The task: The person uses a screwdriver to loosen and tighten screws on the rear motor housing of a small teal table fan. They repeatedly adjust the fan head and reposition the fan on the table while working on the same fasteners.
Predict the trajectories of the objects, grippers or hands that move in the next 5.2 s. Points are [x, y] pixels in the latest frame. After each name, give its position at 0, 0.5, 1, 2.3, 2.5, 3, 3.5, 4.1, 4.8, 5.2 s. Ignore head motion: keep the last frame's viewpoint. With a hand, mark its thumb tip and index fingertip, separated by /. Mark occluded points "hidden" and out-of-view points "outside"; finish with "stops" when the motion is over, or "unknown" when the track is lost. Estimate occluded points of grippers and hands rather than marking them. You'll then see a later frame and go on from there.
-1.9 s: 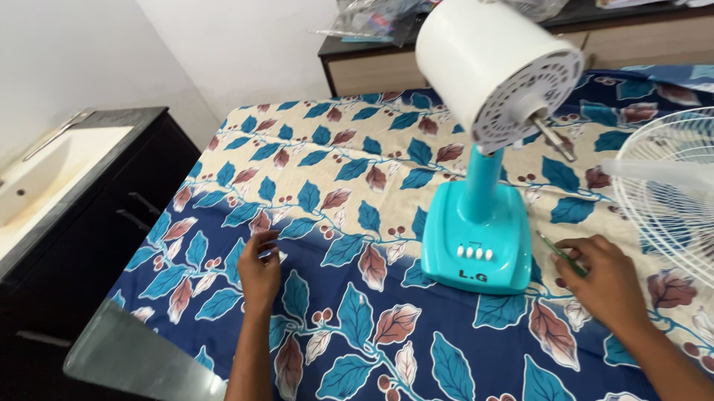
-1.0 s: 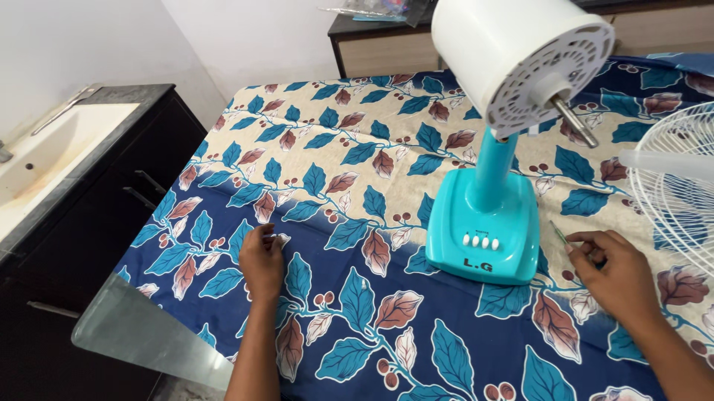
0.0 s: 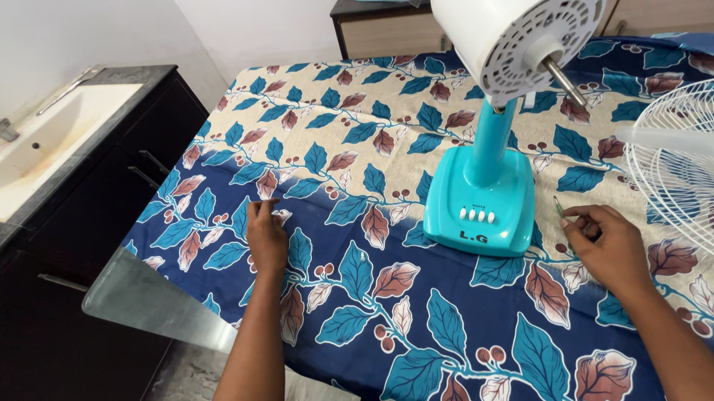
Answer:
teal table fan with white motor housing: [495, 120] [495, 120] [495, 120] [495, 120] [489, 124] [515, 163] [524, 189] [497, 193] [491, 195] [503, 191]
small green screwdriver: [566, 218] [564, 217] [567, 218] [571, 229] [564, 235] hidden hidden hidden hidden hidden
left hand: [274, 218]/[277, 199] [273, 218]/[274, 198] [273, 219]/[268, 207] [518, 182]/[466, 122] [523, 145]/[507, 111] [516, 117]/[493, 120] [494, 154]/[485, 168] [465, 173]/[453, 186] [378, 247]/[310, 207] [391, 245]/[347, 194]
right hand: [564, 225]/[568, 213] [563, 225]/[566, 212] [566, 227]/[571, 215] [549, 245]/[553, 238] [544, 245]/[549, 239] [595, 227]/[591, 225] [638, 206]/[617, 204] [601, 232]/[609, 211] [549, 262]/[552, 250] [456, 186]/[461, 182]

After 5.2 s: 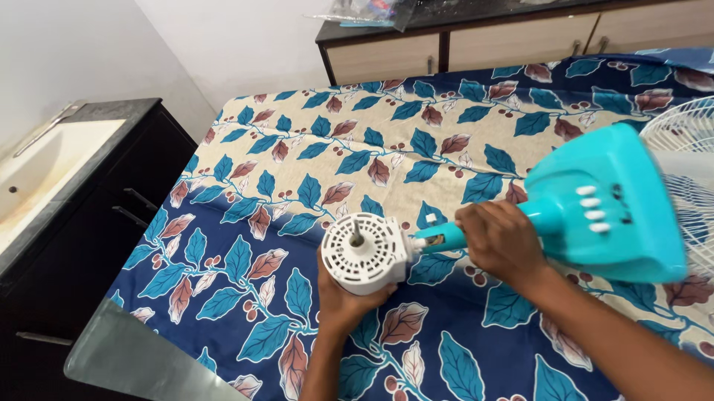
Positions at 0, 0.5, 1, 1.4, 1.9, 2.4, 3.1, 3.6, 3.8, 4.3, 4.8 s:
teal table fan with white motor housing: [508, 225] [495, 217] [489, 209] [463, 216] [458, 216] [451, 216] stops
left hand: [395, 289]/[344, 235] [396, 289]/[339, 234] [396, 284]/[338, 232] [392, 278]/[338, 229] [386, 276]/[337, 223] stops
right hand: [458, 221]/[463, 218] [463, 207]/[464, 204] [430, 220]/[425, 208] [394, 268]/[388, 255] [375, 278]/[371, 261] [374, 279]/[369, 261] [372, 284]/[371, 263] [390, 279]/[381, 264] [386, 279]/[378, 263] [385, 277]/[373, 259] [380, 280]/[366, 258]

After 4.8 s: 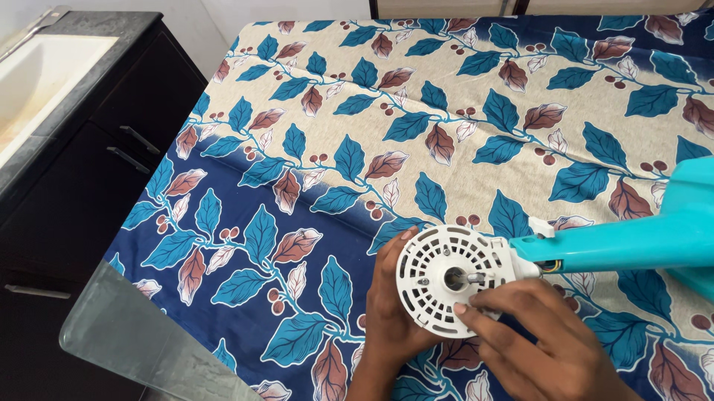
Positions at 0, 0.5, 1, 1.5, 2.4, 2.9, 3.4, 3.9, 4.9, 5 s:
teal table fan with white motor housing: [575, 248] [575, 248] [576, 248] [609, 248] [615, 254] [631, 264] [631, 261] [625, 263] [629, 256] [631, 255]
small green screwdriver: hidden hidden hidden hidden hidden hidden [582, 317] [521, 284] [475, 308] [476, 305]
left hand: [470, 315]/[409, 237] [470, 313]/[411, 240] [472, 315]/[402, 235] [474, 321]/[406, 240] [472, 327]/[403, 253] [479, 334]/[404, 251] [482, 328]/[408, 247] [481, 326]/[407, 244] stops
right hand: [477, 335]/[465, 307] [479, 331]/[468, 306] [472, 334]/[458, 297] [546, 326]/[532, 288] outside outside [583, 329]/[594, 283] [531, 298]/[525, 261] [482, 312]/[474, 282] [483, 305]/[477, 278]

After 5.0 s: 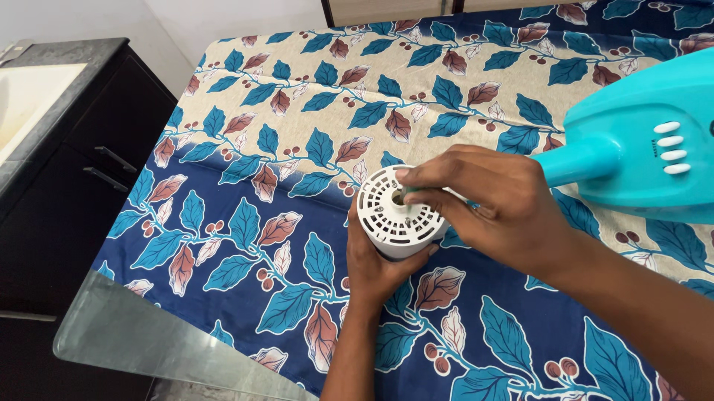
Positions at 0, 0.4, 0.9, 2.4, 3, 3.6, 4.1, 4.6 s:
teal table fan with white motor housing: [538, 169] [537, 169] [538, 169] [548, 179] [550, 179] [548, 179] [547, 178] [552, 173]
small green screwdriver: [409, 198] [413, 193] [413, 197] [429, 208] [430, 205] [423, 202] [421, 200] [421, 195]
right hand: [416, 201]/[405, 174] [423, 197]/[416, 170] [420, 204]/[412, 178] [412, 213]/[429, 188] [419, 203]/[427, 178] [422, 192]/[417, 169] [416, 191]/[413, 167] [419, 184]/[414, 161]

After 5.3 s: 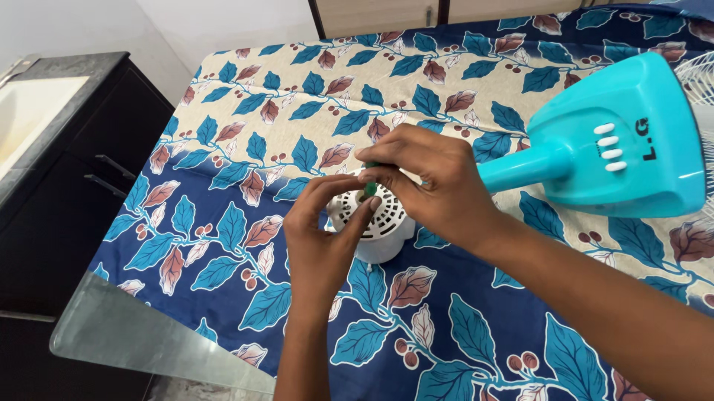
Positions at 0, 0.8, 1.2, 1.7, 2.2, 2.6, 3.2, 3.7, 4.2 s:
teal table fan with white motor housing: [502, 173] [502, 173] [502, 173] [501, 172] [497, 165] [494, 162] [468, 157] [449, 157] [447, 154]
small green screwdriver: [370, 187] [369, 183] [371, 180] [358, 183] [350, 179] [336, 167] [351, 160] [364, 154] [367, 145]
left hand: [375, 202]/[361, 183] [379, 197]/[364, 184] [377, 192]/[368, 180] [366, 193]/[361, 176] [358, 194]/[337, 149] [345, 176]/[312, 132] [344, 148]/[370, 143] [360, 146]/[389, 147] [365, 143]/[391, 142]
right hand: [370, 173]/[360, 155] [360, 178]/[362, 159] [361, 184]/[369, 165] [418, 222]/[423, 184] [419, 212]/[420, 178] [417, 213]/[418, 179] [378, 226]/[378, 208] [380, 231]/[380, 209] [404, 247]/[399, 231]

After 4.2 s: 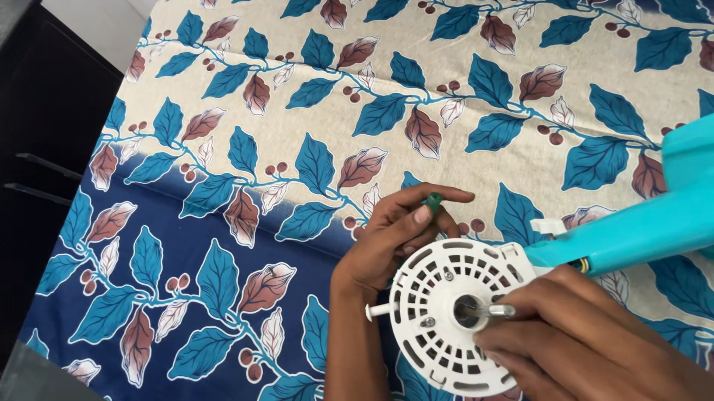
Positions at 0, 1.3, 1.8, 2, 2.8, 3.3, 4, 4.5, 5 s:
teal table fan with white motor housing: [591, 245] [603, 253] [603, 249] [602, 250] [607, 258] [603, 251] [603, 258] [613, 258] [610, 259]
right hand: [502, 374]/[491, 343] [501, 381]/[500, 361] [501, 365]/[500, 348] [508, 377]/[495, 352] [497, 381]/[497, 355] [513, 380]/[508, 358] [502, 390]/[505, 369] [500, 374]/[503, 351] [508, 381]/[496, 361]

